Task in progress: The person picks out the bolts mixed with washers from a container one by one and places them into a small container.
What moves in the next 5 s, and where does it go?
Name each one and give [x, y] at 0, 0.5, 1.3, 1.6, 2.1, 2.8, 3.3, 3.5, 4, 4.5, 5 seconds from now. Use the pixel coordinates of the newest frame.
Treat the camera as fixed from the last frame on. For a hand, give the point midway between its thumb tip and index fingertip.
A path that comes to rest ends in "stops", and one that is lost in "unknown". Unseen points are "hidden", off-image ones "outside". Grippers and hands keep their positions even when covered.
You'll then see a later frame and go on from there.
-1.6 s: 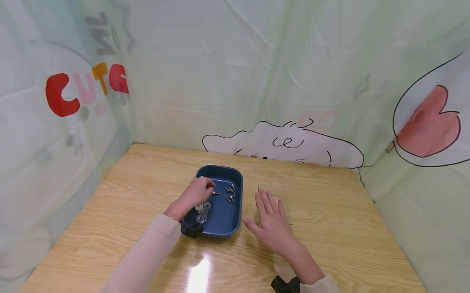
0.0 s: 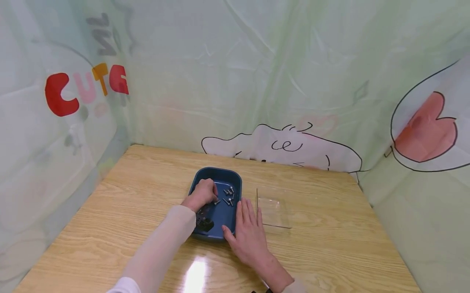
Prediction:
small silver bolt: [217, 202] [222, 206] [231, 209] [233, 209] [234, 207] [228, 202] [235, 194] [240, 192] [256, 195] [268, 201] [272, 205]
left hand: [229, 198] [236, 200] [242, 203] [243, 205] [245, 206] [240, 199] [248, 188] [253, 186] [269, 190] [280, 195] [285, 200]
right hand: [242, 213] [242, 213] [242, 213] [242, 213] [242, 214] [250, 208] [276, 203] [284, 204] [288, 206] stops

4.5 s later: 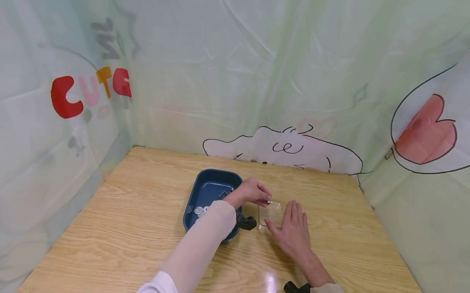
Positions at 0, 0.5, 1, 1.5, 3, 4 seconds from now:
small silver bolt: [269, 202] [273, 206] [275, 210] [281, 216] stops
left hand: [281, 197] [286, 201] [288, 206] [289, 205] [264, 184] [236, 188]
right hand: [289, 209] [289, 210] [290, 210] [290, 211] [264, 207] [243, 213]

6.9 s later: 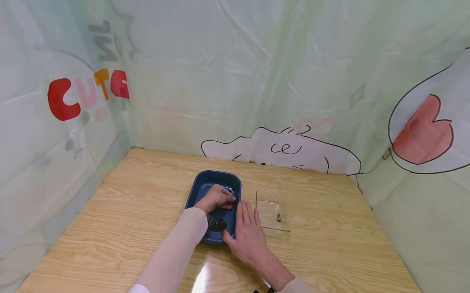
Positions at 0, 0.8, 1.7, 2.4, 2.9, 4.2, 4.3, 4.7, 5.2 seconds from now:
small silver bolt: [234, 200] [236, 197] [238, 192] [247, 190] [256, 192] [269, 206] [269, 207] [273, 210] [276, 205]
left hand: [245, 198] [247, 192] [251, 185] [259, 184] [268, 186] [281, 201] [281, 201] [284, 205] [280, 201]
right hand: [242, 215] [242, 215] [256, 210] [271, 209] [283, 208] [291, 214] stops

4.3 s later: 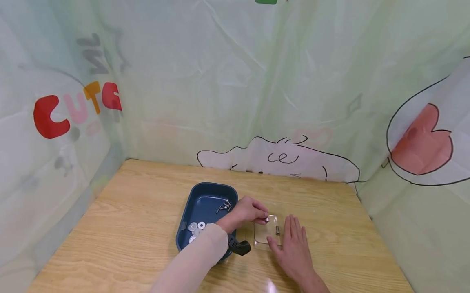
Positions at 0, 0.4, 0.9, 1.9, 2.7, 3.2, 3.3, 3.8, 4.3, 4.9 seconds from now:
small silver bolt: [220, 208] [220, 208] [220, 208] [220, 208] [220, 208] [220, 208] [220, 208] [219, 211] [223, 215] [229, 216]
left hand: [279, 214] [281, 217] [277, 213] [249, 197] [232, 197] [228, 199] [228, 200] [230, 204] [235, 208] [239, 211]

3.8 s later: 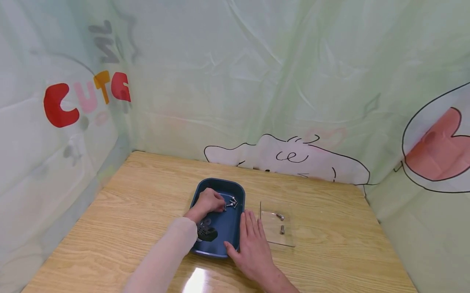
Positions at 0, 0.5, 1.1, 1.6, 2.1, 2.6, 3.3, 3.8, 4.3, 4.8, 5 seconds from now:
small silver bolt: [225, 208] [230, 213] [236, 214] [238, 214] [238, 215] [237, 213] [236, 209] [244, 204] [256, 206] [266, 211] [267, 212]
left hand: [236, 202] [241, 206] [246, 209] [248, 210] [249, 211] [249, 210] [250, 202] [258, 198] [269, 200] [279, 205] [281, 206]

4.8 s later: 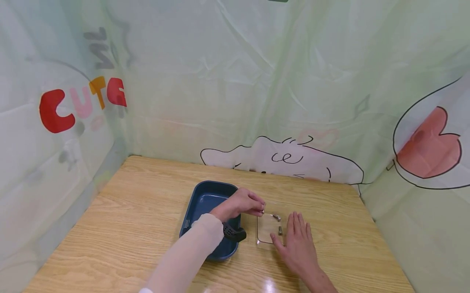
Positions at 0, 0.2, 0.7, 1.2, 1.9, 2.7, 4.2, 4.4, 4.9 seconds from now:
small silver bolt: [262, 212] [264, 213] [269, 217] [273, 228] [277, 233] stops
left hand: [275, 205] [277, 207] [282, 211] [283, 211] [274, 204] [258, 194] [237, 202] [237, 204] [240, 205]

